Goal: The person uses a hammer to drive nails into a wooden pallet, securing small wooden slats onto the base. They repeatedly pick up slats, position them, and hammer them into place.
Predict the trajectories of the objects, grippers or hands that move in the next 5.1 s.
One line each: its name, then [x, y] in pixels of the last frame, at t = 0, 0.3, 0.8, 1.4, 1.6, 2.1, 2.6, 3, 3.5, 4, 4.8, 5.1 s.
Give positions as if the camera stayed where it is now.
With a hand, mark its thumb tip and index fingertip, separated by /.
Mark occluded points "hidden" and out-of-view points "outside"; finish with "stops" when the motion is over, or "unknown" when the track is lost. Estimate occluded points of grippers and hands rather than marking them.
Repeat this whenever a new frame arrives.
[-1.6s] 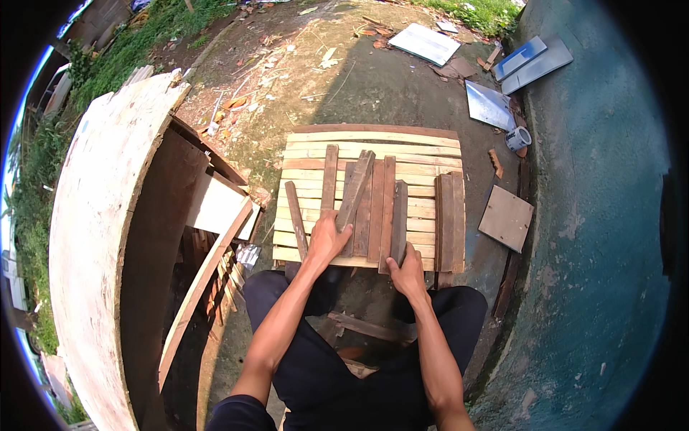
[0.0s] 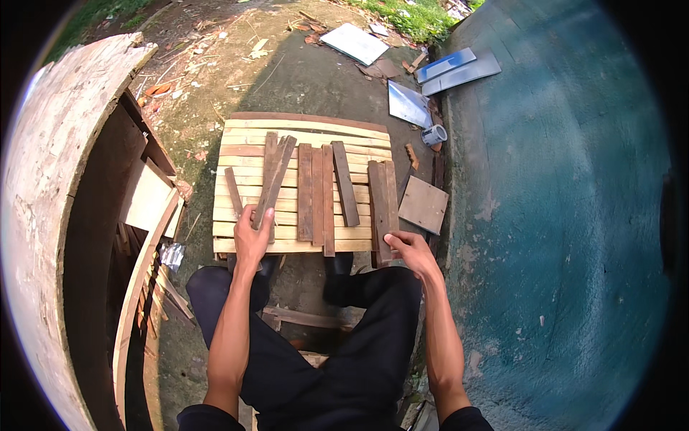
narrow brown wooden slat: [234, 192] [234, 192] [234, 192] [234, 192] [234, 192] [339, 201] [406, 199] [400, 202] [393, 195] [386, 197] [397, 197] [397, 197]
thick tan-brown wooden slat: [274, 181] [278, 178] [277, 176] [226, 182] [202, 192] [234, 184] [269, 185] [271, 186] [269, 189] [270, 192] [378, 206] [409, 205]
dark gray wooden slat: [380, 210] [390, 203] stops
left hand: [269, 206]/[262, 210] [277, 204]/[264, 205] [277, 203]/[263, 204] [217, 192]/[237, 201] [204, 199]/[221, 200] [234, 201]/[243, 195] [266, 202]/[270, 190] [268, 204]/[272, 195] [268, 209]/[271, 202] [272, 212]/[273, 206] [382, 230]/[372, 213] [396, 217]/[388, 202]
right hand: [382, 233]/[385, 240] [396, 230]/[404, 230] [390, 227]/[403, 226] [354, 218]/[361, 211] [269, 232]/[279, 222] [349, 226]/[347, 221] [404, 221]/[405, 210] [394, 224]/[402, 212] [385, 217]/[394, 204] [382, 219]/[390, 207] [376, 248]/[388, 229] [408, 238]/[409, 223]

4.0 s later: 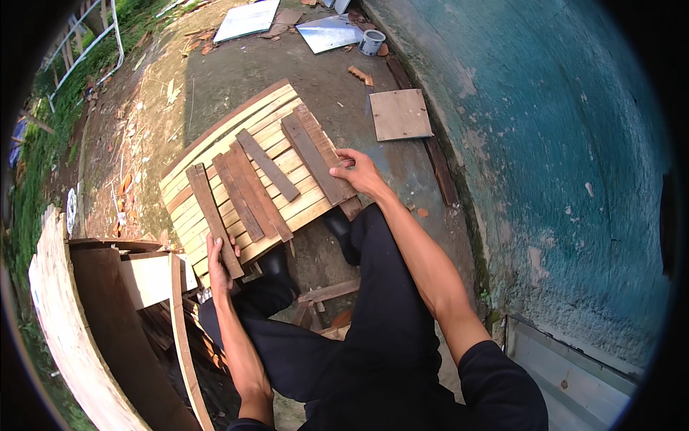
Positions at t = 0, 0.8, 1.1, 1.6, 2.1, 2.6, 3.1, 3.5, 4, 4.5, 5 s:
thick tan-brown wooden slat: [214, 221] [302, 170] [343, 143] [336, 141] [335, 142] [325, 146] [325, 146] [325, 146] [325, 146] hidden hidden
reddish-brown wooden slat: [251, 195] [251, 195] [251, 195] [251, 195] [251, 195] [251, 195] [255, 190] [251, 189] [278, 175] [326, 142] [342, 136]
left hand: [220, 238]/[223, 230] [315, 193]/[304, 178] [334, 166]/[318, 156] [334, 178]/[315, 167] [335, 177]/[317, 166] [272, 192]/[254, 188] [280, 209]/[249, 214] [270, 207]/[257, 209] [257, 203]/[256, 202] [316, 185]/[311, 181] [328, 190]/[323, 186]
right hand: [331, 173]/[337, 152] [318, 215]/[327, 185] [359, 179]/[358, 160] [355, 171]/[356, 152] [352, 174]/[355, 152] [341, 163]/[342, 146] [299, 222]/[291, 212] [296, 222]/[291, 210] [320, 210]/[318, 209] [361, 182]/[356, 187] [374, 174]/[370, 178]

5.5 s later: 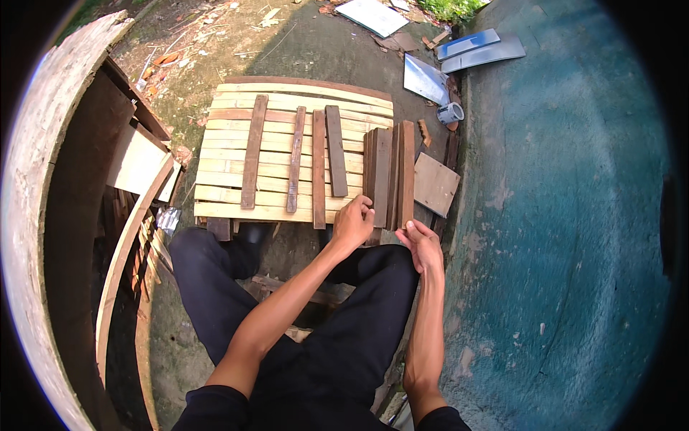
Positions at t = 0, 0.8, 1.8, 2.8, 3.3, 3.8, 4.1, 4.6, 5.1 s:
thick tan-brown wooden slat: hidden hidden [398, 179] [400, 179] [389, 176] [372, 164] [379, 160] [363, 165] [358, 165]
reddish-brown wooden slat: [406, 176] [404, 177] [410, 177] [422, 179] [413, 178] [390, 162] [390, 158] [370, 160] [372, 162]
dark gray wooden slat: [382, 178] [382, 178] [382, 178] [383, 177] [361, 171] [242, 154] [227, 151] [224, 161] [224, 161]
left hand: [371, 211]/[368, 202] [368, 209]/[360, 196] [297, 170]/[289, 162] [389, 191]/[352, 185] [366, 184]/[357, 185] [249, 174]/[233, 158] [233, 173]/[198, 158] [272, 186]/[247, 164] [295, 178]/[271, 158]
right hand: [410, 221]/[405, 220] [407, 228]/[407, 222] [396, 213]/[403, 212] [394, 204]/[395, 192] [383, 203]/[382, 188] [361, 194]/[364, 178] [371, 196]/[379, 180] [357, 195]/[381, 175] [351, 188]/[378, 170]

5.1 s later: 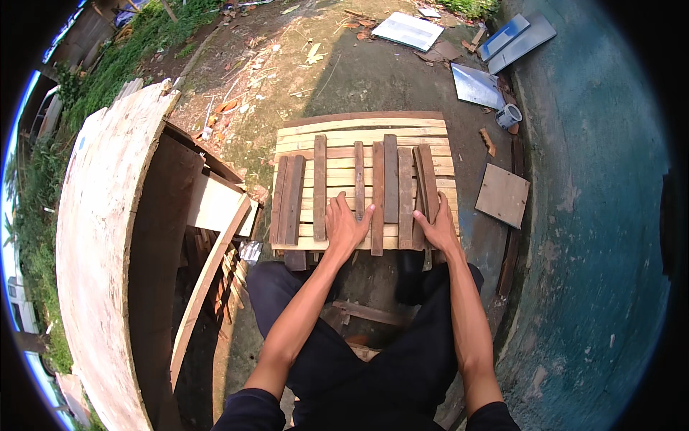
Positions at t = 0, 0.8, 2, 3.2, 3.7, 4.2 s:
long brown wooden slat: [320, 187] [320, 187] [320, 187] [320, 187] [319, 179] [339, 189]
dark gray-brown wooden slat: [391, 179] [388, 168] [365, 162] [283, 196] [278, 200] [278, 200]
left hand: [363, 209]/[339, 192] [390, 214]/[386, 194] [353, 177]/[357, 173] [277, 219]/[268, 211] [357, 214]/[314, 195] [357, 224]/[329, 211]
right hand: [416, 213]/[442, 191] [425, 206]/[449, 191] [439, 202]/[456, 190] [429, 201]/[447, 187] [379, 239]/[385, 224] [375, 241]/[381, 216]

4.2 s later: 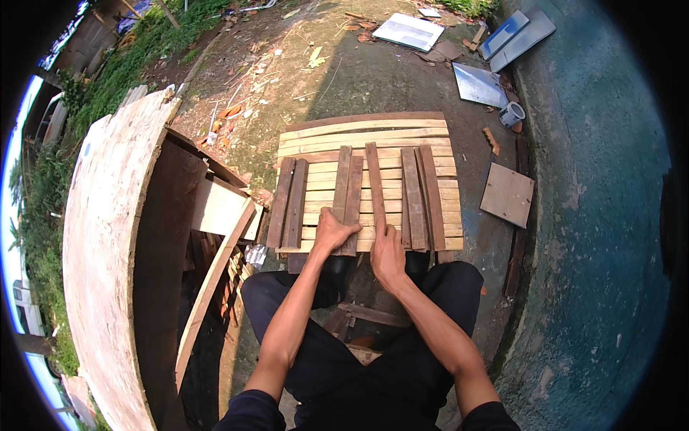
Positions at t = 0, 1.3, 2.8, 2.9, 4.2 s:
long brown wooden slat: [341, 192] [407, 195] [365, 194] [364, 194] [308, 197]
weathered dark brown wooden slat: [353, 199] [477, 174] [424, 170] [420, 169] hidden
long thin reddish wooden slat: [377, 194] [374, 187] [374, 187] [374, 187] [329, 198]
left hand: [360, 226]/[332, 213] [416, 217]/[406, 208] [368, 210]/[361, 204] [372, 211]/[358, 202] [340, 223]/[317, 205]
right hand: [378, 243]/[384, 218] [459, 213]/[470, 201] [424, 220]/[432, 202] [422, 221]/[430, 202] [339, 242]/[344, 217]

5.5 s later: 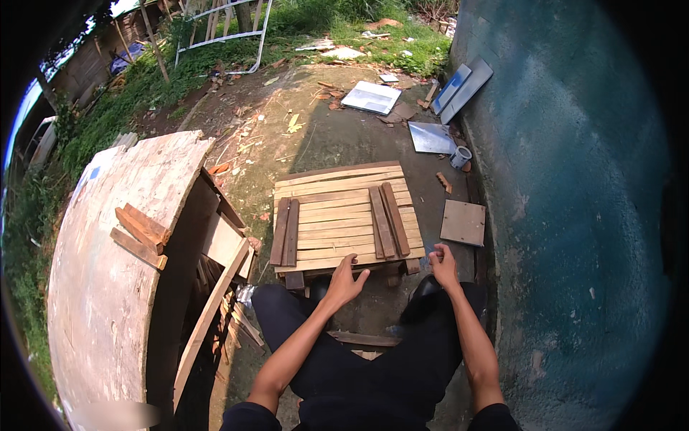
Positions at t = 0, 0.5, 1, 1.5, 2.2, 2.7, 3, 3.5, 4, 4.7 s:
reddish-brown wooden slat: [395, 219] [395, 219] [379, 218] [358, 222] [355, 232] [349, 227] [353, 230] [337, 224] stops
flat brown wooden slat: [382, 222] [382, 222] [393, 219] [384, 219] [389, 223] [397, 219] [392, 223] stops
flat brown wooden slat: hidden hidden hidden [388, 218] [393, 227] [402, 221] [398, 224] [402, 222] stops
left hand: [368, 270]/[353, 255] [401, 237]/[365, 231] [374, 242]/[367, 242] [351, 235]/[362, 242] [359, 247]/[351, 244] [353, 244]/[338, 241] [351, 241]/[346, 242] [335, 236]/[325, 229] [368, 252]/[353, 244] [342, 248]/[323, 241]
right hand: [429, 253]/[433, 246] [407, 245]/[409, 238] [378, 246]/[391, 234] [372, 257]/[397, 233] [378, 253]/[398, 243] [382, 253]/[408, 236] [382, 255]/[403, 236] [403, 245]/[409, 235] [399, 251]/[411, 236] [371, 266]/[380, 250]

